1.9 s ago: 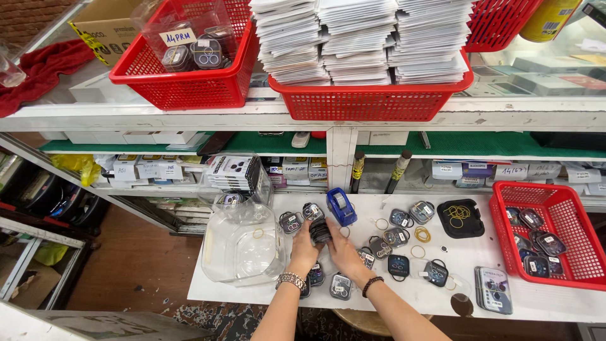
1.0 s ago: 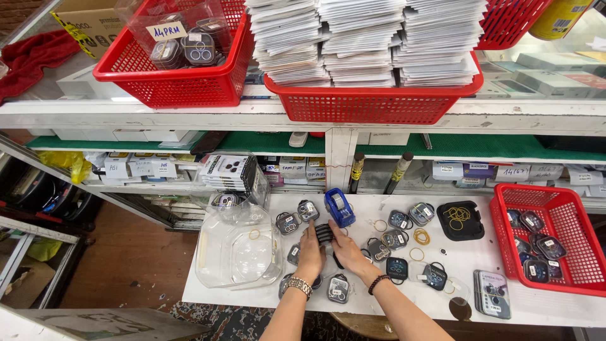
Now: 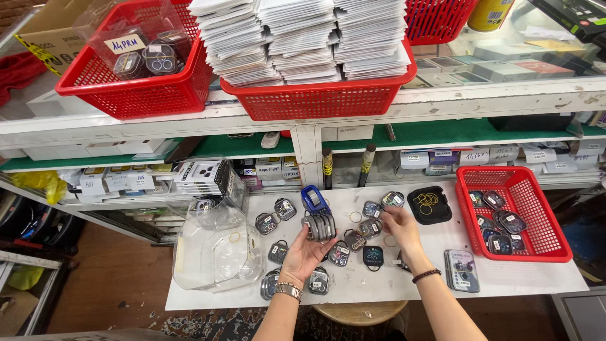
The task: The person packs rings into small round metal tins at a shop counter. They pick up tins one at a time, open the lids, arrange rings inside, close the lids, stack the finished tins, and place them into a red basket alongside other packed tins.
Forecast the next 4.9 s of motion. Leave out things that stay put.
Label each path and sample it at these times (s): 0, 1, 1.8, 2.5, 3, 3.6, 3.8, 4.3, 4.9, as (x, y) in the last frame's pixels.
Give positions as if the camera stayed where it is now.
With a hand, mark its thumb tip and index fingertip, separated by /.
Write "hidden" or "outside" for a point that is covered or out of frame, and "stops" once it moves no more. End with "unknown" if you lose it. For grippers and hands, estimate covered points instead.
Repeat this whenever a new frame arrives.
stack of small dark ring tins: (320, 226) (317, 226) (307, 225) (306, 225) (304, 225) (303, 223) (303, 223) (304, 219) (308, 219)
tin with white rings: hidden hidden (327, 213) (335, 210) (337, 205) (346, 199) (345, 199) (340, 200) (328, 210)
left hand: (307, 222)/(324, 219) (305, 228)/(319, 208) (294, 223)/(314, 203) (297, 226)/(306, 200) (293, 225)/(306, 198) (291, 222)/(305, 193) (291, 223)/(306, 194) (295, 218)/(306, 195) (292, 218)/(308, 207)
right hand: (381, 210)/(381, 204) (326, 230)/(328, 208) (336, 222)/(339, 194) (345, 210)/(346, 209) (354, 203)/(347, 205) (362, 197)/(349, 197) (361, 197)/(348, 199) (352, 199)/(350, 200) (334, 222)/(332, 192)

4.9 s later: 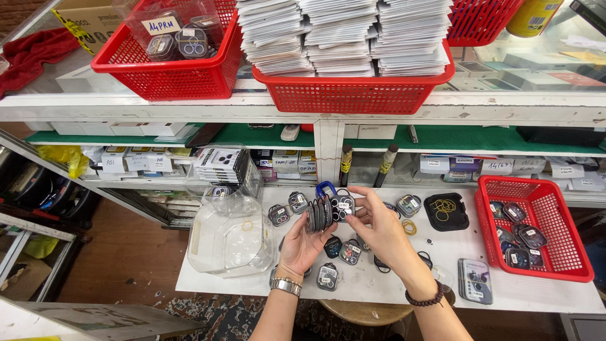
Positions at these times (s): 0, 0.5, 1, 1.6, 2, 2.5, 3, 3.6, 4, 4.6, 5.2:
stack of small dark ring tins: (319, 215) (327, 216) (335, 229) (342, 228) (341, 235) (353, 234) (348, 229) (357, 203) stops
thin rubber band: hidden hidden (367, 218) (367, 218) (359, 221) (378, 214) (371, 236) hidden hidden hidden hidden
tin with pink-purple rings: (350, 253) (350, 253) (350, 253) (350, 253) (350, 253) (350, 253) (350, 253) (350, 253) (350, 253) (338, 229) (341, 220)
left hand: (304, 212)/(321, 203) (311, 212)/(331, 203) (333, 224)/(323, 209) (324, 228)/(339, 228) (325, 233)/(339, 229) (346, 232)/(354, 221) (354, 224)/(347, 211) (353, 195)/(340, 186) (352, 266)/(350, 235) (344, 244)/(338, 220) (331, 225)/(335, 209)
right hand: (347, 220)/(348, 190) (337, 228)/(337, 198) (343, 221)/(343, 212) (373, 222)/(378, 218) (355, 226)/(355, 215) (395, 203)/(373, 202) (384, 232)/(374, 243) (357, 201)/(351, 195) (346, 194)/(359, 188) (345, 227)/(346, 217) (350, 232)/(349, 209)

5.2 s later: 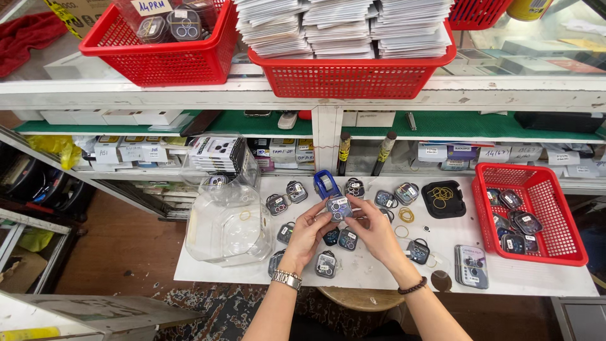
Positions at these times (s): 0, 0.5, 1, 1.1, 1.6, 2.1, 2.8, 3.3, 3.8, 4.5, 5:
tin with pink-purple rings: (339, 208) (343, 206) (332, 203) (326, 207) (320, 217) (335, 231) (336, 234) stops
black-backed tin with pale blue rings: (347, 239) (347, 239) (347, 239) (347, 239) (351, 229) (368, 216) (356, 207) (354, 206) (353, 209) (351, 212) (349, 212)
left hand: (329, 214)/(332, 199) (333, 209)/(336, 191) (324, 202)/(325, 189) (320, 205)/(320, 192) (317, 214)/(318, 203) (332, 224)/(330, 216) (346, 205)/(354, 194) (345, 208)/(355, 191) (342, 202)/(354, 190) (347, 214)/(354, 191) (345, 210)/(352, 189)
right hand: (348, 220)/(347, 198) (353, 215)/(348, 188) (357, 199)/(352, 189) (359, 215)/(359, 206) (346, 241)/(357, 219) (359, 230)/(373, 203) (349, 223)/(355, 190) (362, 209)/(362, 184) (360, 208)/(359, 191) (351, 205)/(350, 196) (349, 207)/(348, 197)

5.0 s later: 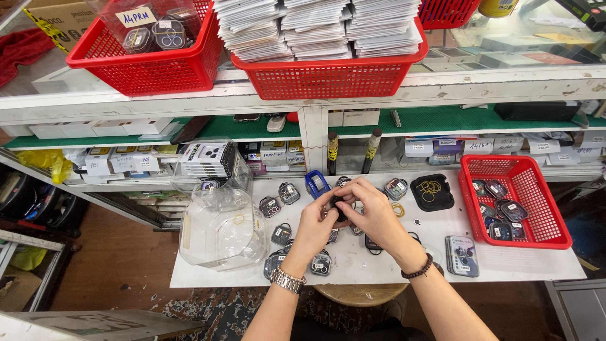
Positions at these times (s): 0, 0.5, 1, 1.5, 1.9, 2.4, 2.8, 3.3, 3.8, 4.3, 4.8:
black-backed tin with pale blue rings: (339, 208) (340, 212) (341, 215) (342, 216) (339, 208) (339, 209) (340, 211) (337, 206) (333, 228) (329, 219) (327, 213)
left hand: (337, 209)/(343, 188) (337, 214)/(346, 195) (338, 215)/(347, 198) (337, 217)/(345, 201) (334, 208)/(341, 190) (337, 212)/(345, 193) (346, 210)/(346, 207) (334, 212)/(339, 196) (331, 225)/(337, 214) (329, 214)/(333, 203) (323, 208)/(328, 202)
right hand: (341, 205)/(340, 195) (341, 205)/(343, 199) (343, 209)/(344, 202) (342, 208)/(346, 202) (341, 204)/(344, 193) (346, 199)/(345, 193) (347, 203)/(349, 198) (344, 199)/(348, 194) (342, 222)/(347, 217) (364, 179)/(369, 177) (361, 195)/(357, 187)

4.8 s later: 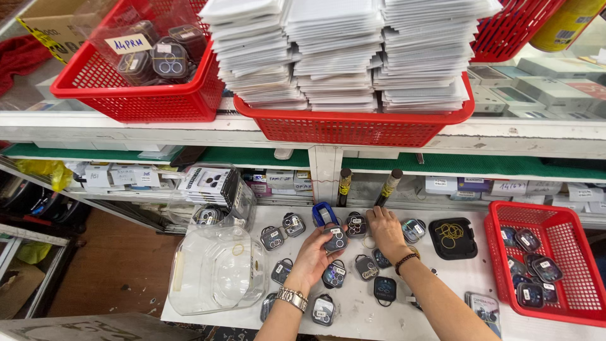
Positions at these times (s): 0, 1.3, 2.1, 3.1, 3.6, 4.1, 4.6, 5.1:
tin with pink-purple rings: (334, 275) (334, 275) (348, 266) (370, 278) (370, 284) stops
black-backed tin with pale blue rings: (333, 238) (338, 244) hidden (331, 255) (341, 240) (346, 236) (348, 226) (353, 234)
black tin with teal rings: hidden hidden (345, 272) (335, 273) stops
left hand: (330, 232)/(335, 226) (345, 233)/(347, 236) (340, 235)/(351, 241) (335, 257)/(321, 238) (335, 235)/(342, 234) (327, 225)/(343, 227) (342, 232)/(341, 219) (343, 227)/(347, 218)
right hand: (371, 220)/(368, 211) (348, 249)/(341, 229) (357, 250)/(348, 234) (374, 263)/(373, 254) (349, 248)/(346, 233) (359, 235)/(353, 221) (356, 241)/(360, 214) (355, 239)/(358, 230)

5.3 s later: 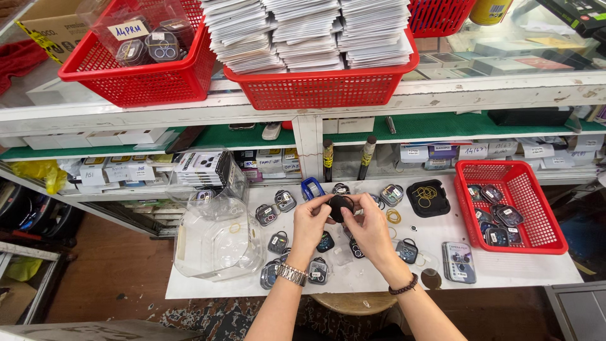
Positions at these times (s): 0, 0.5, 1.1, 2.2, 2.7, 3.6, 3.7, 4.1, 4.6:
black-backed tin with pale blue rings: (340, 207) (340, 205) (343, 206) (348, 205) (349, 203) (353, 209) (353, 206) (354, 205) (355, 213)
left hand: (330, 204)/(334, 196) (326, 206)/(335, 194) (331, 207)/(334, 201) (335, 210)/(343, 210) (333, 204)/(333, 197) (332, 195)/(339, 198) (323, 194)/(329, 196) (305, 211)/(304, 210) (311, 216)/(313, 210)
right hand: (343, 210)/(345, 200) (345, 205)/(346, 196) (346, 206)/(345, 197) (349, 206)/(347, 194) (351, 202)/(348, 192) (359, 192)/(356, 196) (361, 195)/(355, 192) (361, 205)/(353, 192) (361, 212)/(353, 199)

